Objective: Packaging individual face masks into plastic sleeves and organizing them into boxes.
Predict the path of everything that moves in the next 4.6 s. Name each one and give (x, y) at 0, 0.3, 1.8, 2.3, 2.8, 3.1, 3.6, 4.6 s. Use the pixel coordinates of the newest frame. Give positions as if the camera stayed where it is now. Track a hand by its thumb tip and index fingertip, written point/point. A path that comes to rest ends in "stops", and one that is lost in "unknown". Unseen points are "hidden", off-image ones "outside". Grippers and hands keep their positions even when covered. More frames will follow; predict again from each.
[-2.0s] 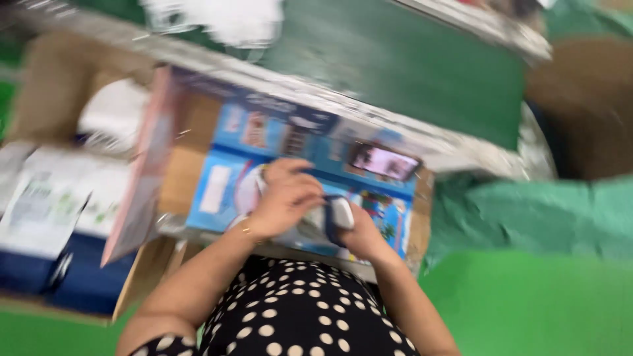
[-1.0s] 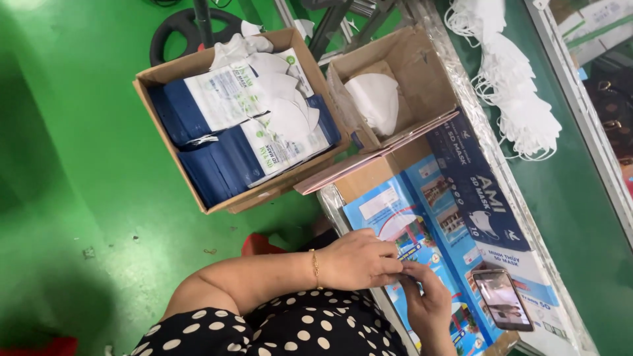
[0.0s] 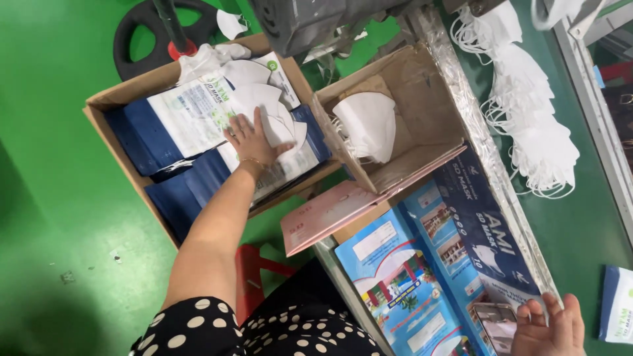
stack of empty mask sleeves: (173, 124) (173, 124) (173, 124) (173, 124) (247, 107) (243, 108) (217, 123) (542, 298)
loose white masks: (262, 104) (268, 99) hidden (201, 75) (216, 67) (219, 60) (256, 109) (256, 109)
left hand: (293, 145)/(254, 108) (279, 132)/(275, 112) (214, 86)/(197, 68) (222, 93)/(220, 76) (234, 90)/(225, 81) (237, 86)/(219, 77) (204, 110)/(193, 102) (447, 240)/(443, 236)

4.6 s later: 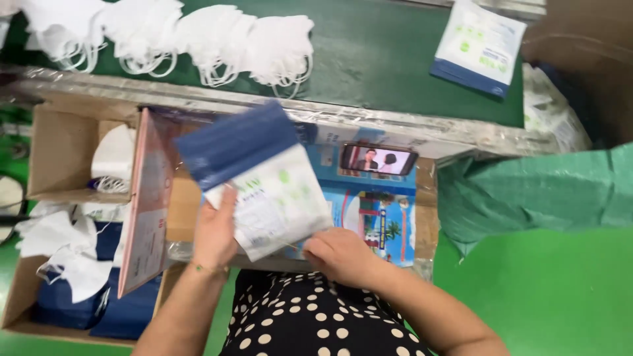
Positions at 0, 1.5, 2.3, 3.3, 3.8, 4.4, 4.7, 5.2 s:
stack of empty mask sleeves: (255, 180) (237, 163) stops
bundle of white masks: (280, 49) (280, 49) (280, 49) (328, 198) (330, 208) (401, 254) (329, 202) (316, 194)
blue and white mask sleeve: hidden hidden hidden hidden hidden (246, 164) (237, 166) (288, 164)
left hand: (229, 190)/(240, 184) (303, 223)/(311, 195) (178, 101)/(174, 74) (303, 215)/(297, 166) (316, 219)/(332, 179) (275, 175)/(272, 161) (267, 167)/(258, 169) (297, 197)/(292, 197)
right hand: (309, 256)/(310, 250) (314, 215)/(313, 209) (337, 211)/(337, 203) (328, 216)/(334, 189) (320, 230)/(330, 196) (365, 225)/(358, 210) (349, 208)/(347, 202) (322, 197)/(324, 189)

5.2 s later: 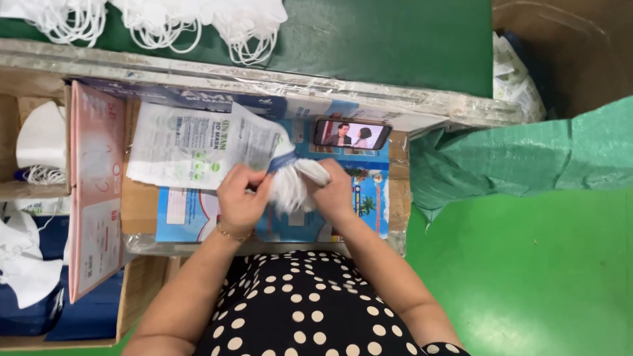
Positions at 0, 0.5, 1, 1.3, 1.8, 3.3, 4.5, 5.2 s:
bundle of white masks: (295, 181) (299, 211) hidden hidden hidden hidden hidden hidden
bundle of white masks: (247, 25) (247, 25) (247, 25) (247, 25) (223, 26) (304, 209) hidden hidden
bundle of white masks: (158, 18) (158, 18) (158, 18) (158, 18) (158, 18) (158, 18) (158, 18) (237, 42)
blue and white mask sleeve: (259, 146) (279, 210) (282, 216) (281, 214) (432, 52) (432, 52) hidden hidden
blue and white mask sleeve: hidden hidden hidden hidden hidden (214, 152) (302, 216) (433, 81)
left hand: (273, 183)/(267, 183) (295, 196)/(293, 191) (290, 199)/(291, 189) (281, 185)/(280, 182) (237, 51)/(225, 9) (251, 151)/(242, 152) (293, 187)/(290, 179) (264, 70)/(235, 14)
right hand: (302, 180)/(304, 171) (301, 220)/(297, 217) (299, 206)/(298, 186) (313, 199)/(311, 196) (346, 188)/(339, 177) (322, 209)/(320, 196) (308, 205)/(310, 183) (370, 173)/(360, 160)

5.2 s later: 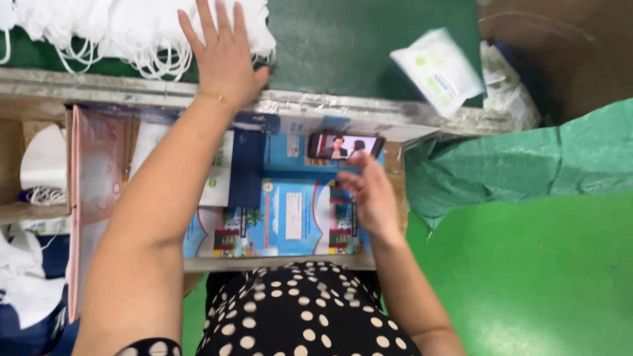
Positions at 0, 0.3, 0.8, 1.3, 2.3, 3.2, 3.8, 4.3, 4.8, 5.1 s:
bundle of white masks: (237, 30) (302, 38) (316, 182) (313, 179) (354, 229) (301, 196) (315, 207) hidden hidden hidden
blue and white mask sleeve: (437, 71) (507, 40) stops
blue and white mask sleeve: hidden hidden hidden hidden (208, 144) (263, 148) (291, 208) (285, 211) (287, 206) (377, 106)
left hand: (265, 62)/(236, 4) (274, 63)/(273, 42) (297, 206)/(305, 153) (299, 193)/(307, 155) (252, 157)/(250, 138) (300, 196)/(291, 182) (298, 184)/(295, 176) (295, 189)/(292, 180) (289, 188)/(283, 185) (251, 106)/(235, 74)
right hand: (372, 168)/(362, 154) (358, 177)/(358, 157) (314, 200)/(327, 166) (313, 196)/(321, 169) (338, 203)/(337, 192) (307, 191)/(310, 179) (307, 219)/(303, 210) (310, 208)/(310, 188) (309, 202)/(314, 199) (379, 159)/(368, 150)

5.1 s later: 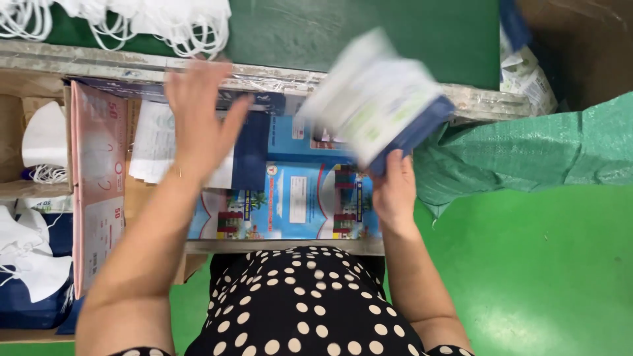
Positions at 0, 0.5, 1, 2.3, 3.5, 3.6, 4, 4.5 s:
bundle of white masks: (193, 22) (273, 20) (318, 165) (355, 162) (307, 174) (304, 181) hidden hidden
blue and white mask sleeve: hidden hidden hidden (210, 140) (265, 169) (274, 194) (282, 191) (284, 202)
left hand: (250, 104)/(232, 72) (252, 27)/(250, 5) (293, 188)/(288, 131) (251, 148)/(246, 131) (282, 168)/(275, 156) (281, 164)/(277, 157) (282, 171)/(280, 165) (289, 185)/(287, 180)
right hand: (381, 156)/(369, 148) (361, 165)/(357, 151) (317, 187)/(331, 156) (349, 171)/(351, 165) (297, 194)/(293, 185) (296, 198)/(293, 185) (305, 198)/(302, 179) (306, 192)/(305, 187)

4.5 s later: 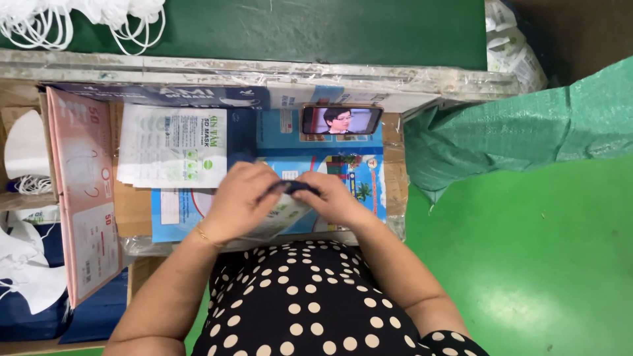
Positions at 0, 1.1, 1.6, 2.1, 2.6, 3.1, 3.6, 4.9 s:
bundle of white masks: (127, 18) (301, 166) (303, 178) (358, 232) (313, 176) (312, 177) (301, 177) hidden
blue and white mask sleeve: hidden hidden hidden (188, 145) (188, 145) (186, 146) (182, 139) (277, 194)
left hand: (280, 191)/(277, 185) (278, 186)/(266, 138) (286, 196)/(300, 152) (242, 154)/(237, 134) (234, 144)/(227, 135) (223, 144)/(226, 136) (227, 137)/(219, 142) (273, 183)/(268, 171)
right hand: (298, 196)/(297, 191) (315, 187)/(317, 170) (296, 203)/(300, 169) (340, 203)/(329, 196) (321, 191)/(312, 168) (315, 195)/(308, 171) (303, 201)/(297, 181) (292, 204)/(287, 188)

